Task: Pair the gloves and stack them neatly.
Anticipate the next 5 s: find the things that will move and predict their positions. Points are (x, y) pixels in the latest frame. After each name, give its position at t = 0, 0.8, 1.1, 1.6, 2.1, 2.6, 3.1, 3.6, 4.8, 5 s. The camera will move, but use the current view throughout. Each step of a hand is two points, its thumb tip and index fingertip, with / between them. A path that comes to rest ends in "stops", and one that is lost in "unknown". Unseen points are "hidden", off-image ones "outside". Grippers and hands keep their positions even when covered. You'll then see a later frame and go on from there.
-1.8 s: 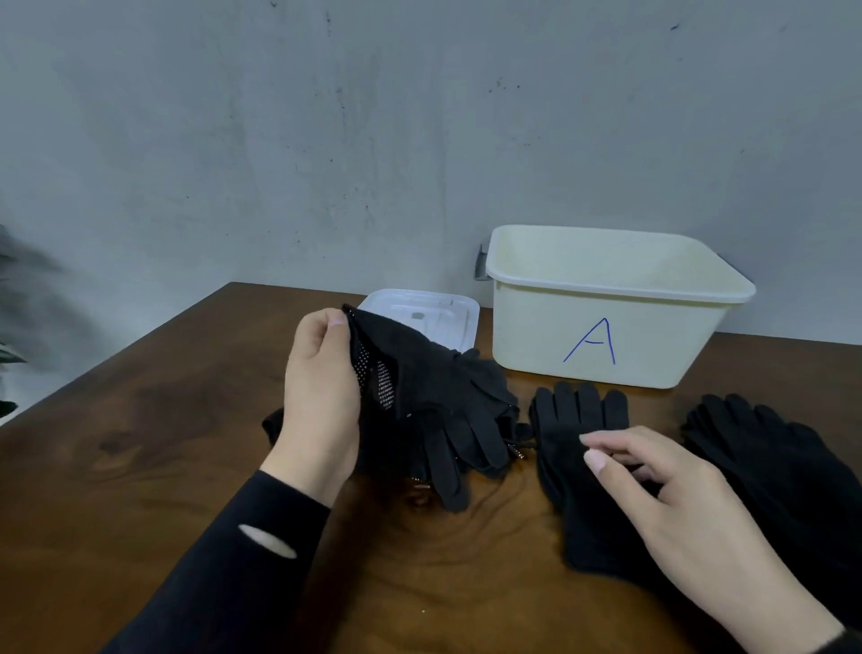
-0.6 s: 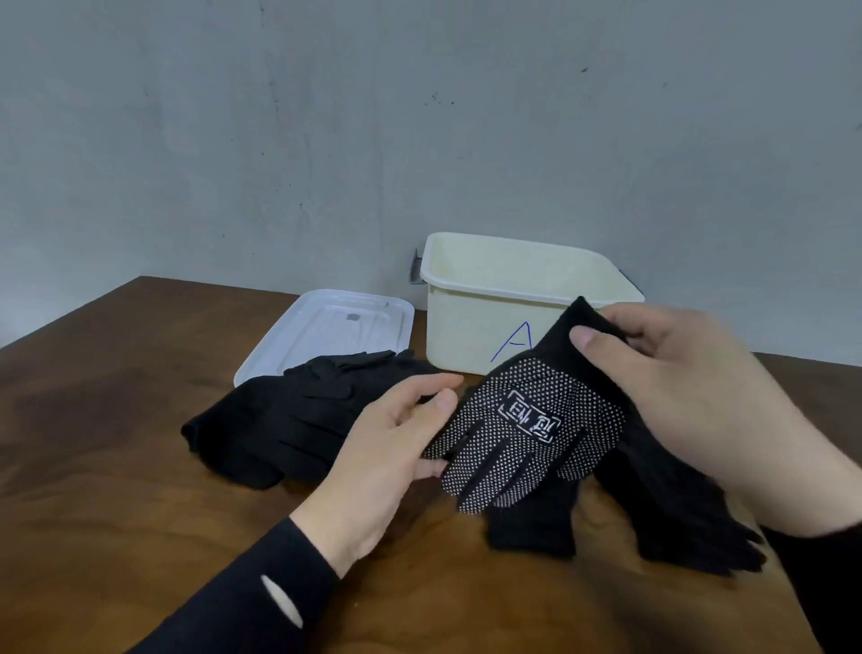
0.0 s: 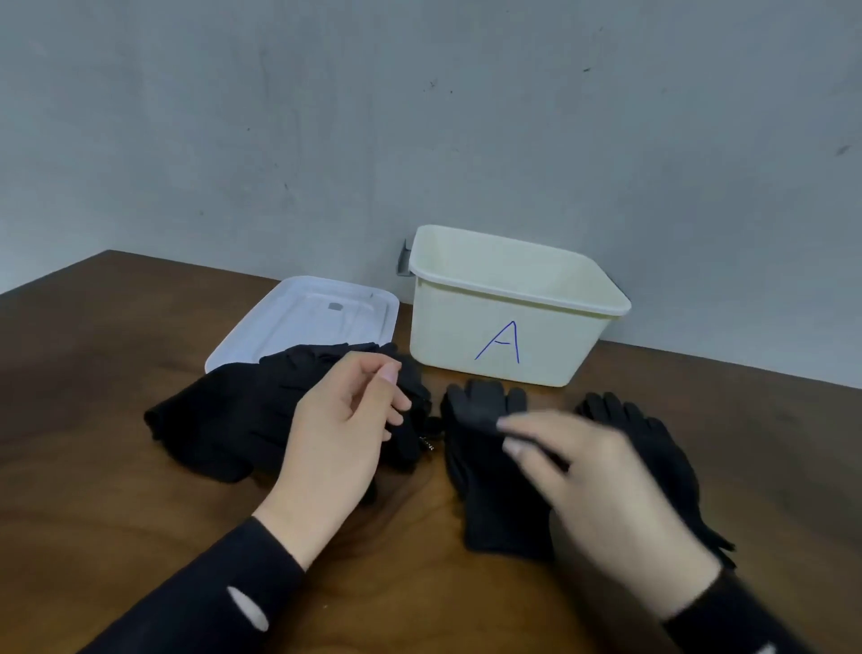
black dotted glove: (501, 429) (493, 463) (493, 463) (493, 463) (493, 463) (493, 463) (493, 463) (493, 463) hidden hidden
black dotted glove: (242, 415) (242, 415) (242, 415) (272, 409) (398, 399) (483, 413) (504, 396) (621, 355) (493, 455) (493, 455)
left hand: (384, 365)/(404, 367) (375, 368)/(382, 364) (279, 387)/(300, 360) (301, 318)/(288, 337) (352, 329)/(366, 345) (413, 359)/(442, 375) (411, 357)/(444, 360) (446, 404)/(462, 395) (459, 468)/(480, 455) (455, 451)/(482, 439)
right hand: (509, 449)/(489, 426) (488, 465)/(474, 477) (486, 466)/(472, 478) (487, 461)/(472, 476) (444, 496)/(468, 381) (518, 428)/(522, 377) (544, 387)/(537, 339) (663, 260)/(650, 279) (491, 527)/(483, 510) (515, 445)/(498, 446)

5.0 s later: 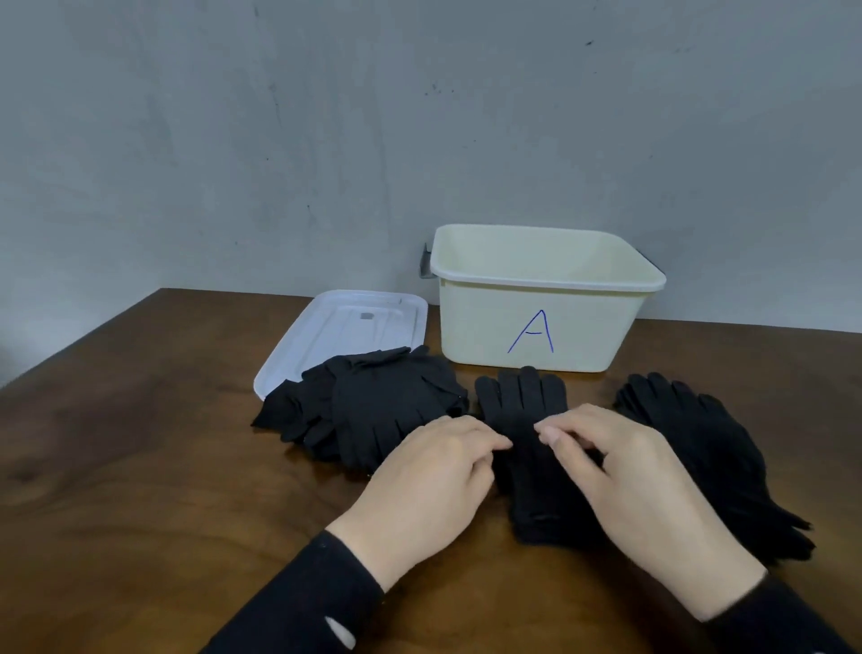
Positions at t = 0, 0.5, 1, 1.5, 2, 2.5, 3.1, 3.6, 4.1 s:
black dotted glove: (384, 401) (384, 401) (367, 379) (384, 376) (570, 387) (741, 383) (687, 450) stops
black dotted glove: hidden hidden hidden hidden (396, 402) (396, 402) (396, 402) (396, 402) (378, 399)
left hand: (491, 445)/(517, 431) (359, 360)/(358, 370) (354, 351)/(358, 355) (344, 315)/(354, 323) (556, 451)/(592, 415) (548, 472)/(548, 439) (544, 475)/(547, 444) (545, 459)/(548, 466) (342, 359)/(332, 363)
right hand: (550, 434)/(533, 437) (522, 453)/(510, 464) (522, 453)/(511, 462) (542, 416)/(523, 411) (586, 390)/(554, 389) (720, 301)/(716, 313) (745, 502)/(700, 485) (685, 456)/(651, 456) (533, 449)/(512, 455)

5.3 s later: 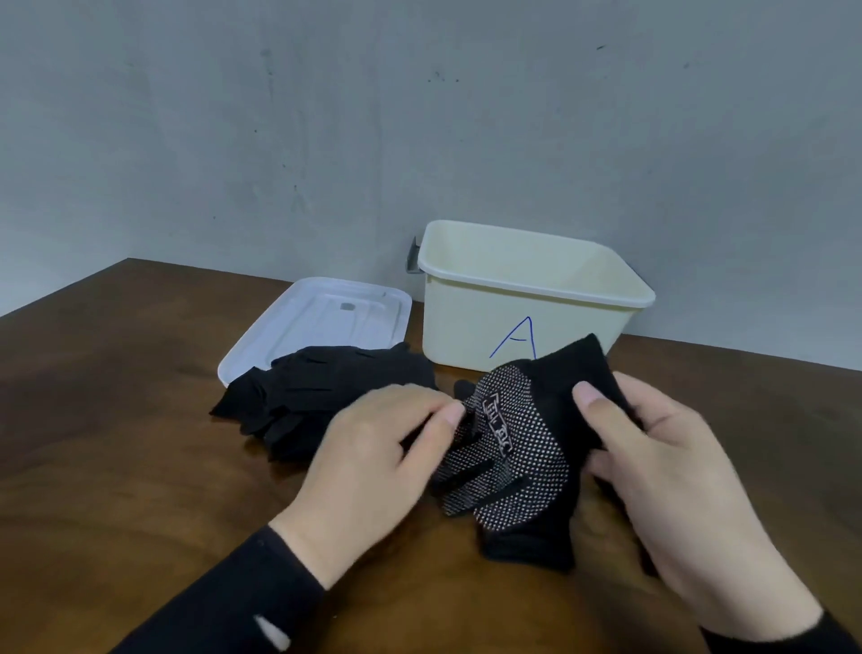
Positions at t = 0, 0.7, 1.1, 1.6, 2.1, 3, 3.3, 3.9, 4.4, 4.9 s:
black dotted glove: (525, 432) (533, 353) (510, 452) (510, 452) (510, 452) (510, 452) (510, 452) (510, 452) hidden hidden
black dotted glove: (343, 378) (343, 378) (343, 378) (343, 378) (343, 378) (525, 418) (539, 383) (540, 329) (509, 453) (509, 453)
left hand: (455, 406)/(469, 403) (410, 394)/(416, 392) (411, 397)/(417, 395) (422, 402)/(427, 402) (425, 411)/(413, 375) (473, 426)/(468, 434) (442, 398)/(447, 415) (394, 362)/(404, 395) (338, 353)/(353, 347) (317, 388)/(328, 354)
right hand: (577, 386)/(546, 382) (556, 385)/(545, 386) (521, 523)/(493, 495) (537, 528)/(506, 507) (500, 453)/(480, 465) (569, 362)/(553, 361) (605, 294)/(591, 310) (581, 329)/(568, 327) (536, 436)/(518, 448) (512, 454)/(500, 471)

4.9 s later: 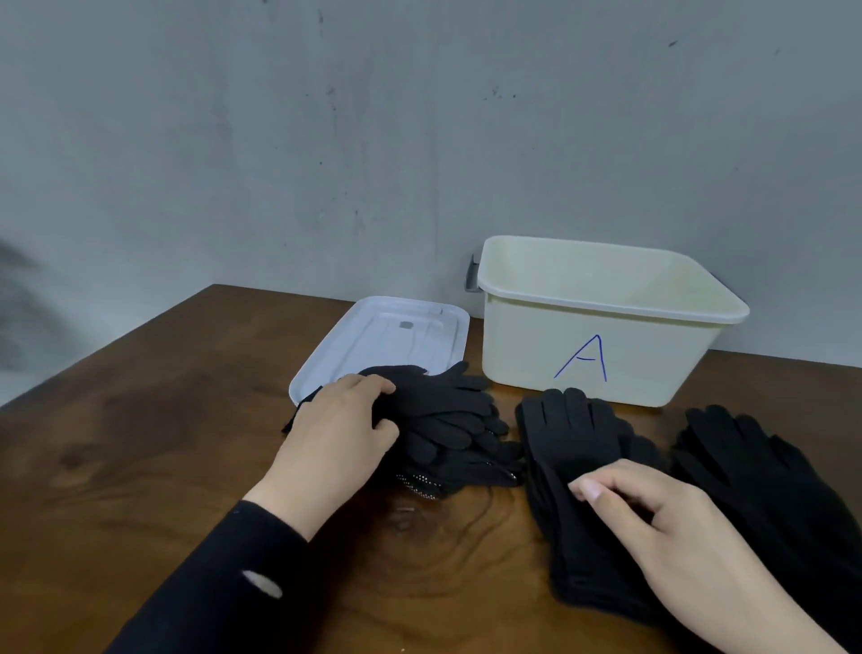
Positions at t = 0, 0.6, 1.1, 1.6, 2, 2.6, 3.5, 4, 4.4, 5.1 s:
black dotted glove: (411, 402) (391, 397) (497, 430) (574, 458) (604, 431) (822, 330) (784, 507) stops
black dotted glove: hidden hidden hidden (397, 403) (397, 403) (397, 403) (397, 403) (404, 405) (473, 388) (523, 433)
left hand: (382, 409)/(392, 376) (360, 365)/(362, 371) (536, 455)/(510, 450) (503, 436)/(525, 449) (496, 419)/(527, 438) (511, 453)/(522, 432) (514, 470)/(527, 461) (409, 397)/(408, 397) (425, 374)/(450, 379) (427, 368)/(504, 382)
right hand: (588, 488)/(574, 506) (586, 488)/(573, 508) (532, 498)/(534, 415) (632, 424)/(617, 423) (660, 336)/(655, 350) outside (599, 462)/(586, 487) (576, 479)/(561, 499) (584, 461)/(584, 412) (612, 448)/(589, 436)

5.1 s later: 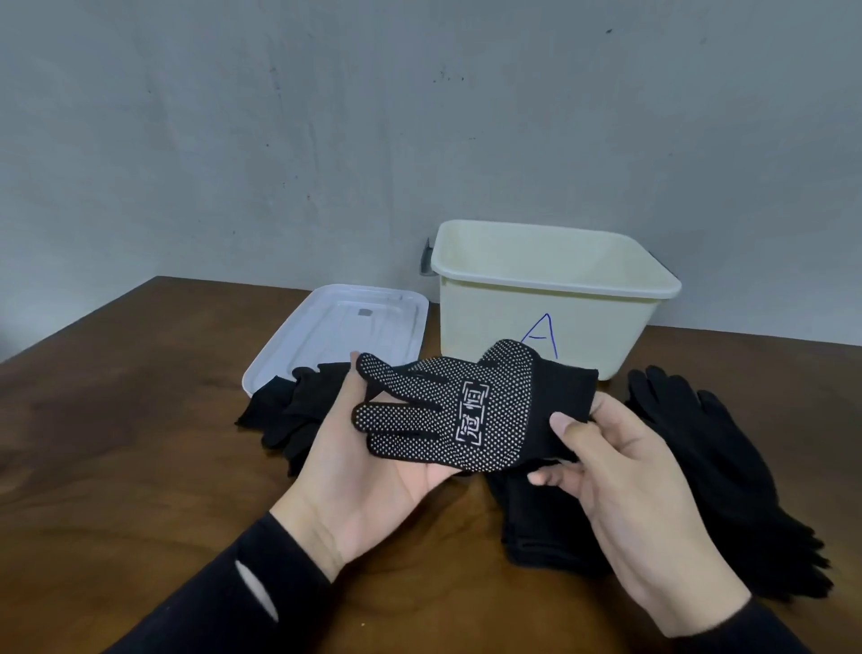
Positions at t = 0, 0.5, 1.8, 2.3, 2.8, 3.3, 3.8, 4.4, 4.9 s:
black dotted glove: (474, 409) (538, 410) (699, 453) stops
black dotted glove: hidden hidden (379, 396) (379, 396) (379, 396) (365, 402) (370, 403) (469, 446) (491, 460)
left hand: (379, 350)/(457, 361) (373, 353)/(445, 369) (423, 404)/(433, 401) (382, 410)/(382, 373) (334, 382)/(333, 361) (305, 372)/(327, 365) (351, 352)/(364, 333) (466, 423)/(504, 385) (451, 407)/(460, 426)
right hand: (556, 418)/(536, 408) (627, 381)/(608, 386) (705, 457)/(684, 475) (529, 447)/(512, 460) (526, 450)/(513, 468) (526, 451)/(513, 465) (519, 441)/(508, 399) (516, 438)/(498, 391) (553, 409)/(547, 360)

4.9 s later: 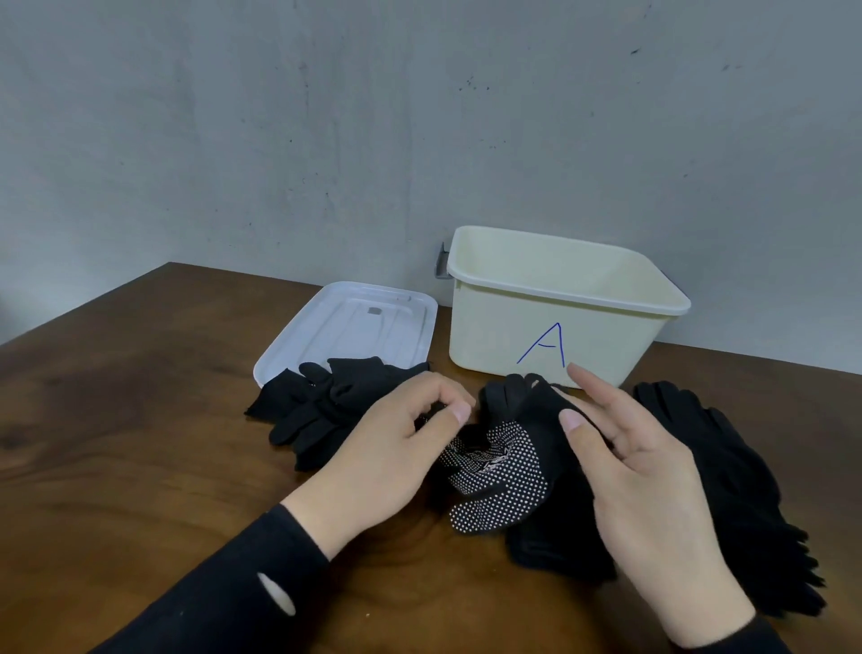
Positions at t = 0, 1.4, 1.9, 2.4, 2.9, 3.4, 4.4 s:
black dotted glove: (505, 461) (551, 427) (542, 467) stops
black dotted glove: hidden hidden (377, 395) (377, 395) (369, 381) (413, 413) (511, 442)
left hand: (465, 408)/(473, 426) (415, 369)/(426, 379) (324, 334)/(336, 330) (332, 397)/(357, 375) (343, 347)/(341, 354) (427, 370)/(408, 402) (471, 424)/(480, 429)
right hand: (566, 416)/(562, 367) (578, 453)/(562, 445) (565, 440)/(538, 452) (543, 439)/(521, 448) (540, 444)/(521, 455) (523, 434)/(517, 407) (554, 410)/(539, 386)

